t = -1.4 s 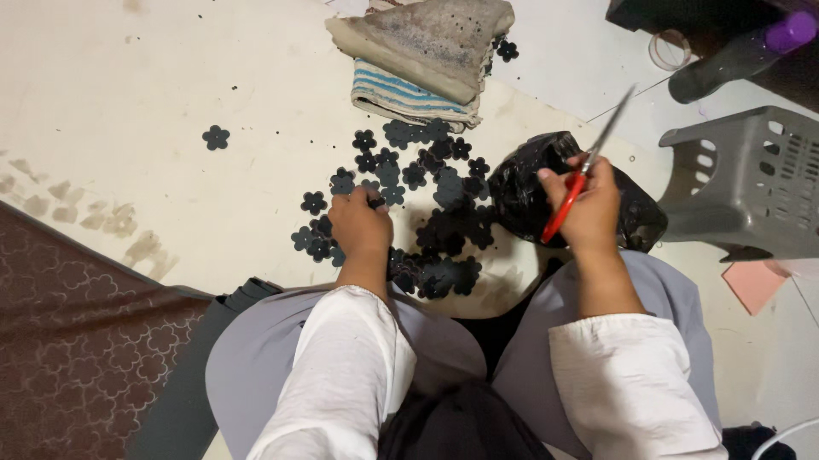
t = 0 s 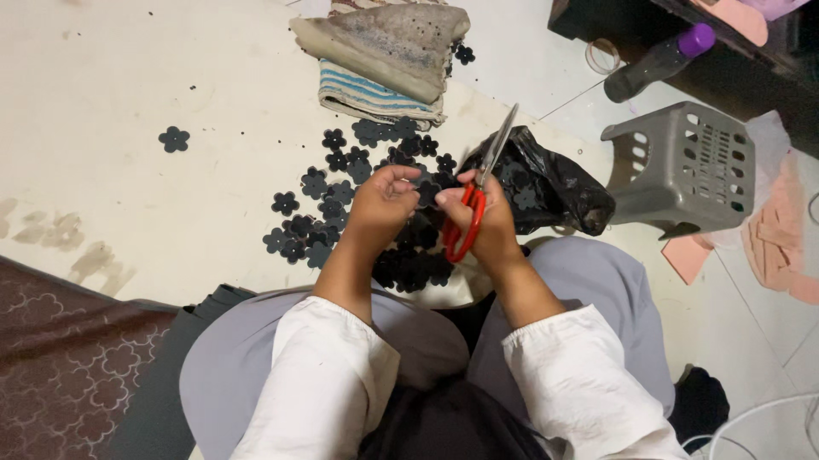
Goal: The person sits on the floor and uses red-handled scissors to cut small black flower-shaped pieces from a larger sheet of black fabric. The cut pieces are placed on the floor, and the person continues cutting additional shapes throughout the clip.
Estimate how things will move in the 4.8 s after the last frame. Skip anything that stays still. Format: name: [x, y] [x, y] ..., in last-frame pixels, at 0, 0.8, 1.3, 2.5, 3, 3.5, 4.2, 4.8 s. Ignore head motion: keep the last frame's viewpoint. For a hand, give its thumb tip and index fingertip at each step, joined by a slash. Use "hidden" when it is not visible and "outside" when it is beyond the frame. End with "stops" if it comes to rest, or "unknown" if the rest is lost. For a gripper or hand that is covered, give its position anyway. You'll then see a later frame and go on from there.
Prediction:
red-handled scissors: [479, 184] [428, 184] [413, 192] [426, 192] [419, 198] [423, 196] [415, 193] [515, 159]
black fabric flower: [425, 190] [396, 202] [376, 210] [374, 216] [377, 228] [372, 220] [376, 215] hidden
left hand: [419, 194]/[422, 173] [357, 173]/[361, 191] [369, 203]/[354, 201] [356, 214]/[365, 223] [365, 212]/[370, 222] [365, 213]/[368, 213] [355, 208]/[360, 203] [312, 196]/[300, 176]
right hand: [447, 200]/[461, 182] [394, 206]/[409, 184] [382, 216]/[392, 193] [390, 218]/[403, 192] [391, 231]/[398, 202] [391, 221]/[402, 196] [383, 213]/[397, 189] [494, 165]/[510, 150]

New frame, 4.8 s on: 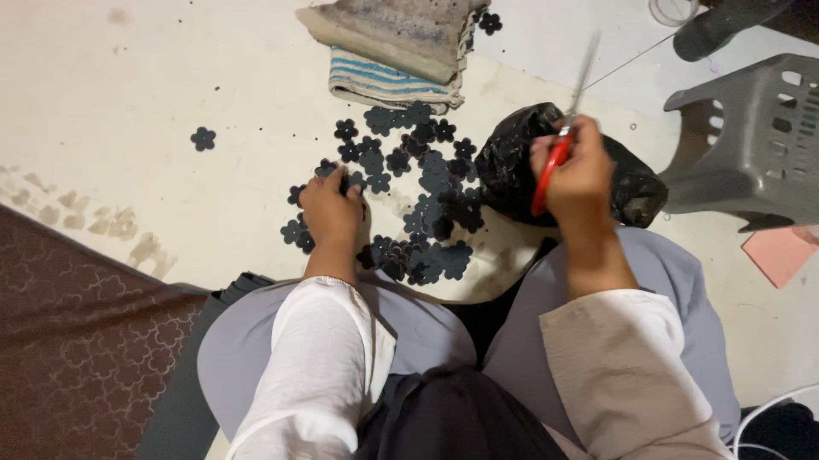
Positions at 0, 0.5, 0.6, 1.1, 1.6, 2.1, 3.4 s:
red-handled scissors: [564, 135] [468, 164] [449, 172] [433, 181] [451, 176] stops
black fabric flower: [352, 181] [350, 179] [353, 182] [392, 206] [402, 207] stops
left hand: [352, 181]/[341, 162] [341, 183]/[341, 184] [346, 187]/[349, 186] [384, 203]/[382, 201] [402, 217]/[400, 204] [393, 218]/[402, 209] [391, 209]/[397, 197]
right hand: [539, 143]/[559, 125] [449, 182]/[454, 152] [424, 192]/[432, 162] [401, 214]/[411, 184] [417, 199]/[429, 175] [415, 205]/[426, 181] [414, 201]/[429, 175]

